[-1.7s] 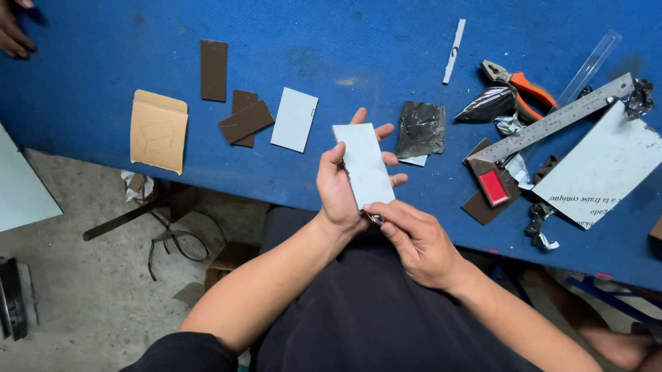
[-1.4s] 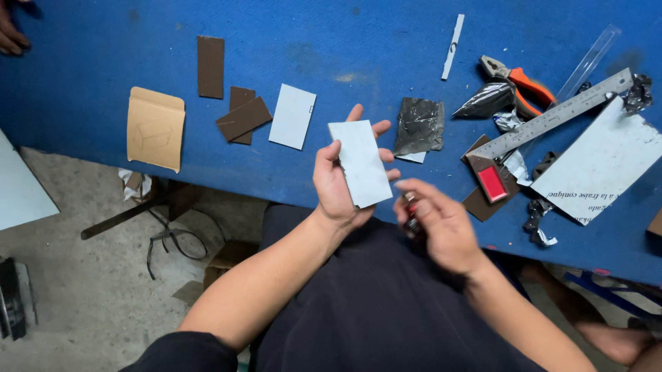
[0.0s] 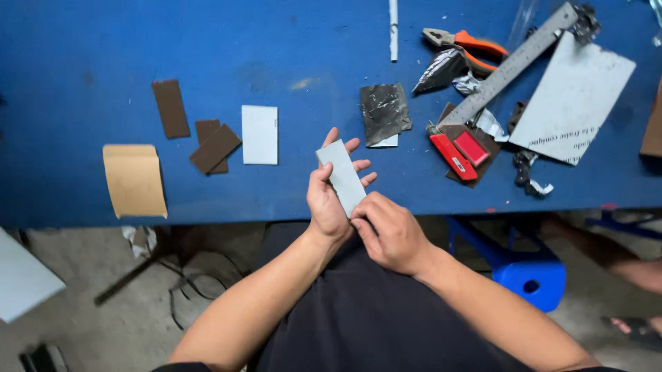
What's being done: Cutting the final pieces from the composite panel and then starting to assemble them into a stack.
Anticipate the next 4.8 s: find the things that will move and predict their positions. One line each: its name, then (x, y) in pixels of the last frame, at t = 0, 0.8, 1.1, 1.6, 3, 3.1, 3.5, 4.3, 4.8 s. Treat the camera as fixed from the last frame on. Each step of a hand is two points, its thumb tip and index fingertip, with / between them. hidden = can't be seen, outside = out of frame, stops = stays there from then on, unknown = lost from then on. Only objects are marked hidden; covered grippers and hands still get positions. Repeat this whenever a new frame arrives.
brown rectangular composite panel piece: (341, 178) (340, 195) (327, 190) (327, 204) (322, 210) (322, 211) (315, 202) (306, 199) (257, 179)
black and pale blue protective film: (341, 178) (341, 193) (328, 189) (330, 200) (331, 222) (331, 225) (347, 203) (332, 194) (356, 170)
left hand: (330, 165)/(335, 132) (331, 169)/(360, 159) (324, 168)/(342, 159) (341, 208)/(354, 169) (312, 247)/(355, 194) (306, 248)/(352, 200) (301, 233)/(344, 191) (286, 221)/(336, 201) (233, 199)/(285, 176)
right hand: (354, 218)/(351, 219) (345, 225)/(339, 231) (315, 226)/(320, 219) (324, 220)/(327, 228) (346, 228)/(352, 245) (350, 228)/(354, 243) (384, 196)/(381, 197) (340, 192)/(339, 190) (380, 163)/(377, 169)

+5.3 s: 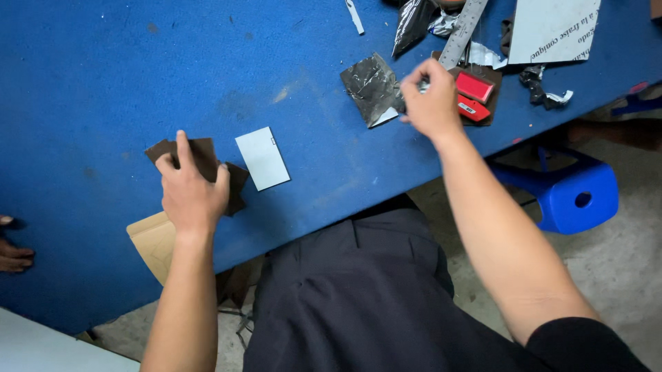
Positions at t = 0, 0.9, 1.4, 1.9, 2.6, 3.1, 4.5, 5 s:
red utility knife: (465, 106) (465, 106) (448, 97) (415, 209) (433, 213) (428, 215) (394, 130) (394, 130)
black and pale blue protective film: (416, 91) (404, 63) stops
pale blue panel piece with printed label: (263, 158) (284, 153) (350, 166) (348, 161) (363, 169) (365, 175) (346, 177) (353, 203)
left hand: (223, 167)/(179, 134) (301, 163)/(268, 127) (318, 127)/(364, 112) (311, 127)/(349, 109) (332, 125)/(379, 115) (341, 132)/(384, 129) (328, 137)/(365, 137) (348, 163)/(376, 169)
right hand: (409, 84)/(413, 79) (410, 133)/(413, 117) (436, 109)/(445, 86) (407, 208)/(388, 187) (406, 226)/(394, 202) (403, 227)/(388, 208) (359, 213)/(359, 211) (370, 199)/(371, 204)

